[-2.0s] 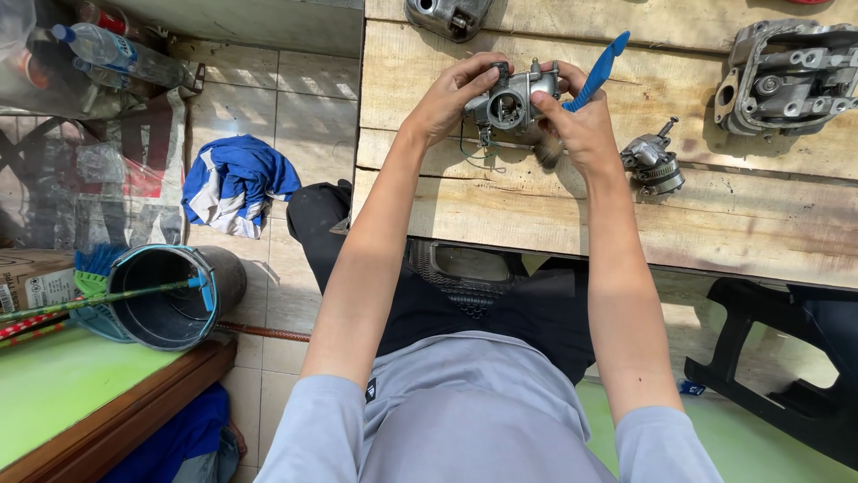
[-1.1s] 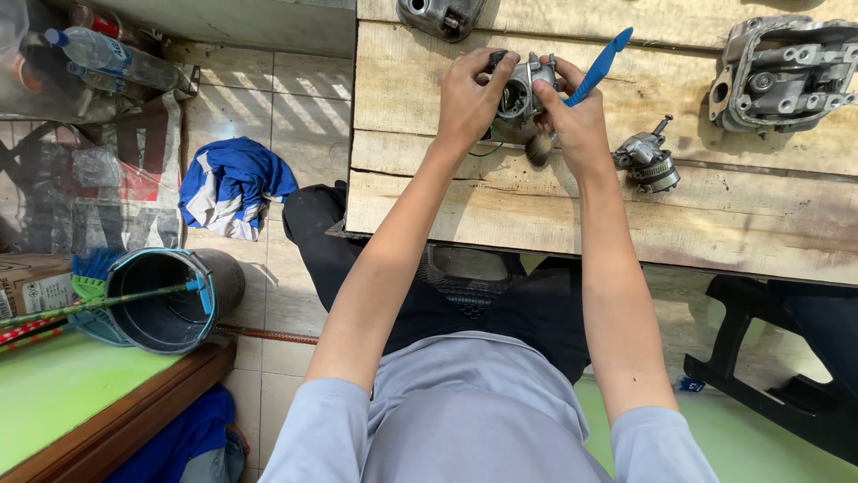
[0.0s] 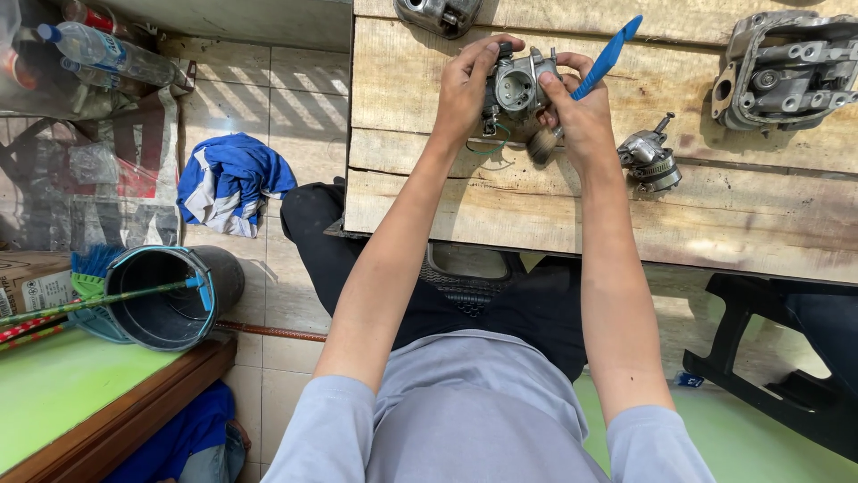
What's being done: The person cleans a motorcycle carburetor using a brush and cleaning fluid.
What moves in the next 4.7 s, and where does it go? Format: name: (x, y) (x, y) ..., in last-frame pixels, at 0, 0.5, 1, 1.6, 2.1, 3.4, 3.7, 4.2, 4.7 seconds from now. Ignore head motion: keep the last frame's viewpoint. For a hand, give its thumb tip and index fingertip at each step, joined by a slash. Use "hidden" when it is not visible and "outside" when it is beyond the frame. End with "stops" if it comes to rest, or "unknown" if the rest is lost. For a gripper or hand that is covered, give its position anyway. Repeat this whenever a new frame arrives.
blue-handled paintbrush: (585, 89) (587, 92) (599, 143) (596, 106) (573, 106) (634, 60) (585, 86) (569, 82) (597, 40)
right hand: (541, 74)/(553, 61) (582, 58)/(557, 66) (561, 145)/(575, 131) (574, 88)/(585, 66) (551, 87)/(558, 75) (593, 48)/(595, 48) (549, 85)/(547, 73) (547, 87)/(546, 67) (584, 37)/(578, 40)

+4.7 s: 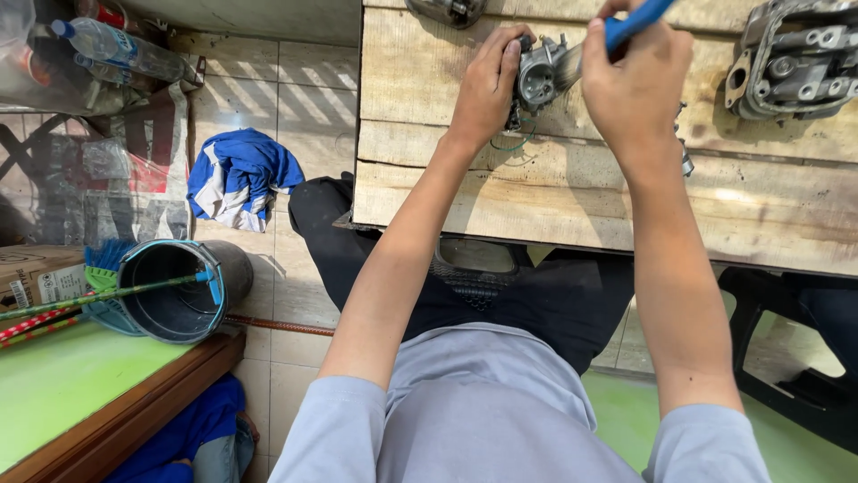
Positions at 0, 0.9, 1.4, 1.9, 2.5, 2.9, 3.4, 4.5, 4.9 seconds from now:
blue-handled paintbrush: (617, 32) (637, 67) (620, 79) (626, 102) (596, 87) (630, 71) (637, 92) (586, 143) (542, 181)
left hand: (515, 40)/(527, 32) (509, 42)/(523, 36) (510, 42)/(523, 34) (508, 42)/(524, 36) (504, 44)/(528, 41) (505, 46)/(532, 45) (501, 52)/(525, 44) (500, 31)/(520, 30) (497, 23)/(517, 26)
right hand: (603, 29)/(597, 32) (585, 68)/(581, 60) (587, 66)/(587, 43) (596, 74)/(591, 69) (554, 77)/(552, 60) (599, 52)/(586, 48) (607, 69)/(601, 65) (573, 130)/(577, 115) (524, 166)/(529, 157)

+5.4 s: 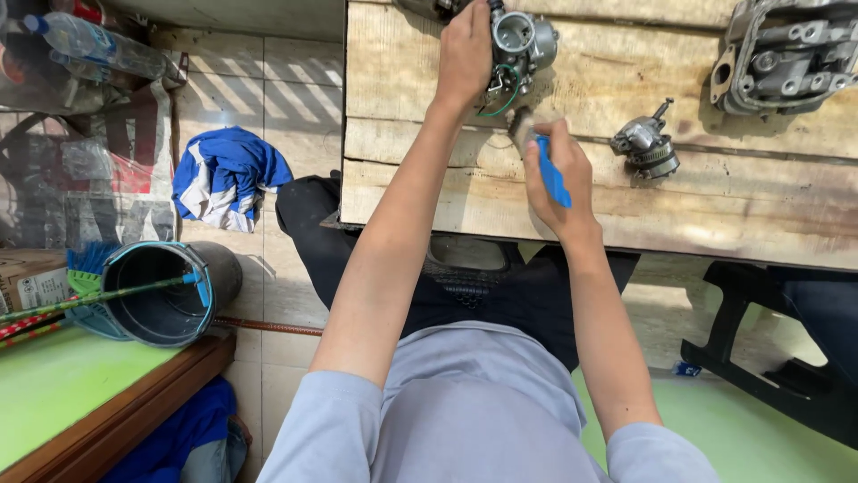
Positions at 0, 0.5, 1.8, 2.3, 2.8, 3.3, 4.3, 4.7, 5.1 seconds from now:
silver metal carburetor: (520, 46) (525, 41) (509, 36) (504, 46) (492, 37) (494, 42) (500, 56) (490, 58) (489, 56)
blue-handled paintbrush: (542, 154) (544, 152) (509, 142) (530, 158) (522, 144) (538, 146) (618, 144) (579, 132) (572, 123)
left hand: outside/(490, 17) outside/(490, 19) outside/(488, 14) (456, 9)/(487, 20) (434, 9)/(469, 12) (435, 16)/(469, 19) (453, 23)/(480, 30) (445, 27)/(470, 27) (446, 23)/(475, 24)
right hand: (527, 141)/(535, 127) (532, 139)/(538, 125) (494, 130)/(501, 104) (517, 152)/(522, 126) (506, 142)/(513, 131) (526, 138)/(529, 133) (616, 128)/(612, 117) (570, 108)/(566, 105) (564, 105)/(563, 100)

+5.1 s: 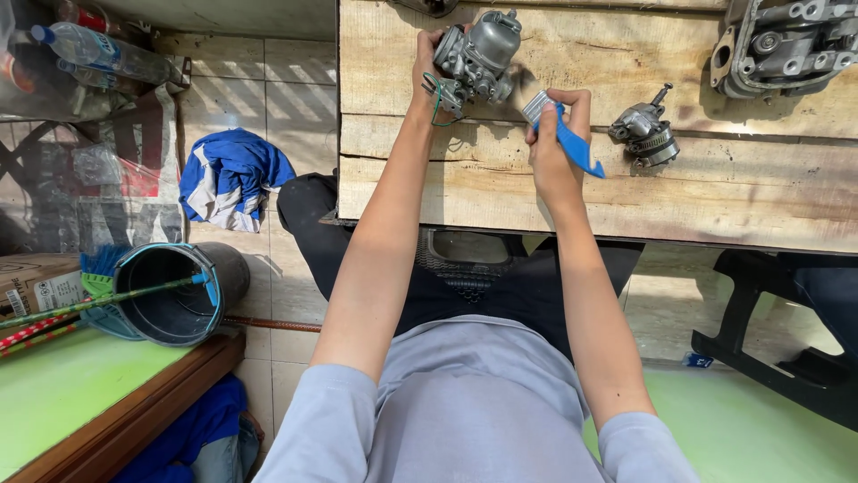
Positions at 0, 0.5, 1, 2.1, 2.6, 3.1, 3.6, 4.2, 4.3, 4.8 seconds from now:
blue-handled paintbrush: (556, 122) (532, 145) (494, 156) (520, 162) (520, 154) (526, 141) (568, 123) (566, 106) (571, 104) (579, 94)
right hand: (547, 104)/(546, 99) (519, 124)/(527, 113) (495, 134)/(499, 124) (503, 151)/(510, 138) (510, 138)/(516, 126) (517, 124)/(526, 107) (556, 108)/(568, 87) (558, 83)/(559, 74) (559, 83)/(556, 70) (571, 72)/(568, 64)

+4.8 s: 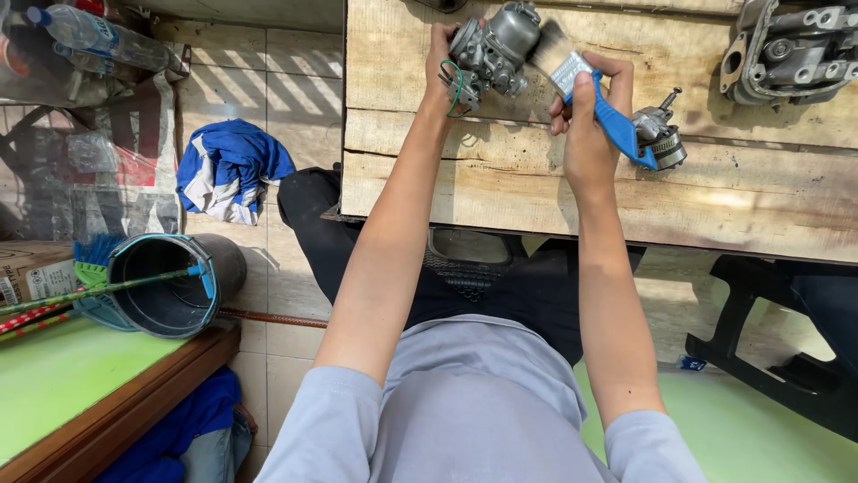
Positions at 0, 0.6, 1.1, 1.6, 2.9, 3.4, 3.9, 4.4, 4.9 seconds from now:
silver metal carburetor: (492, 54) (506, 65) (497, 69) (507, 70) (498, 66) (513, 64) (526, 67) (525, 70) (506, 73)
blue-handled paintbrush: (593, 95) (650, 65) (593, 74) (612, 55) (678, 60) (647, 121) (635, 133) (614, 158) (615, 158)
left hand: (447, 22)/(470, 27) (458, 26)/(486, 34) (455, 23)/(480, 35) (466, 29)/(489, 45) (454, 25)/(488, 32) (459, 32)/(491, 42) (513, 64)/(512, 55) (504, 74)/(505, 51) (470, 59)/(472, 50)
right hand: (586, 72)/(583, 64) (634, 52)/(642, 33) (549, 61)/(551, 40) (559, 64)/(558, 46) (631, 41)/(644, 26) (622, 103)/(632, 86) (618, 117)/(628, 100) (601, 144)/(607, 129) (601, 144)/(606, 127)

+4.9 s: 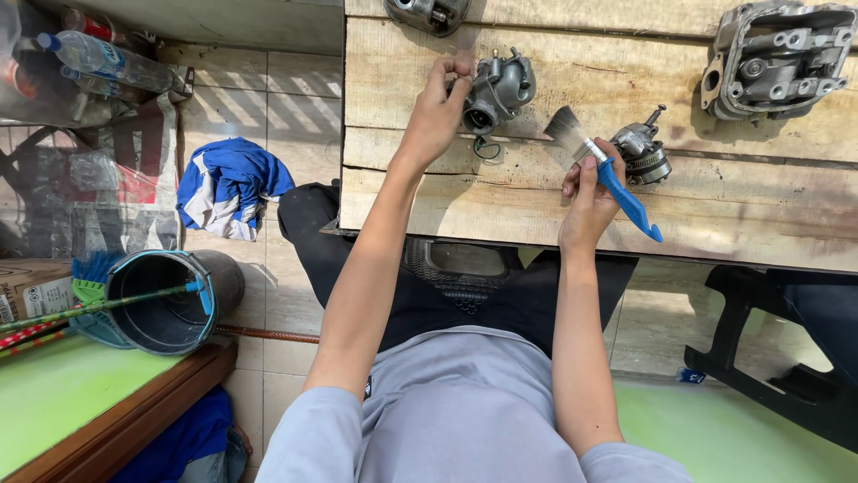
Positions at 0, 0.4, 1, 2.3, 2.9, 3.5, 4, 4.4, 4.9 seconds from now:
silver metal carburetor: (499, 90) (509, 80) (500, 93) (501, 97) (510, 90) (509, 92) (518, 93) (518, 90) (505, 89)
blue-handled paintbrush: (605, 170) (601, 163) (549, 148) (589, 217) (584, 211) (586, 206) (509, 172) (521, 183) (546, 172)
left hand: (464, 76)/(466, 69) (471, 83)/(480, 55) (464, 90)/(490, 64) (527, 129)/(482, 71) (530, 150)/(512, 73) (513, 145)/(461, 60) (504, 158)/(480, 81) (515, 157)/(473, 73) (514, 138)/(463, 68)
right hand: (591, 157)/(595, 141) (592, 154)/(597, 135) (535, 133)/(547, 122) (580, 200)/(588, 188) (575, 197)/(589, 181) (574, 193)/(582, 174) (498, 167)/(496, 134) (507, 168)/(510, 137) (534, 161)/(538, 133)

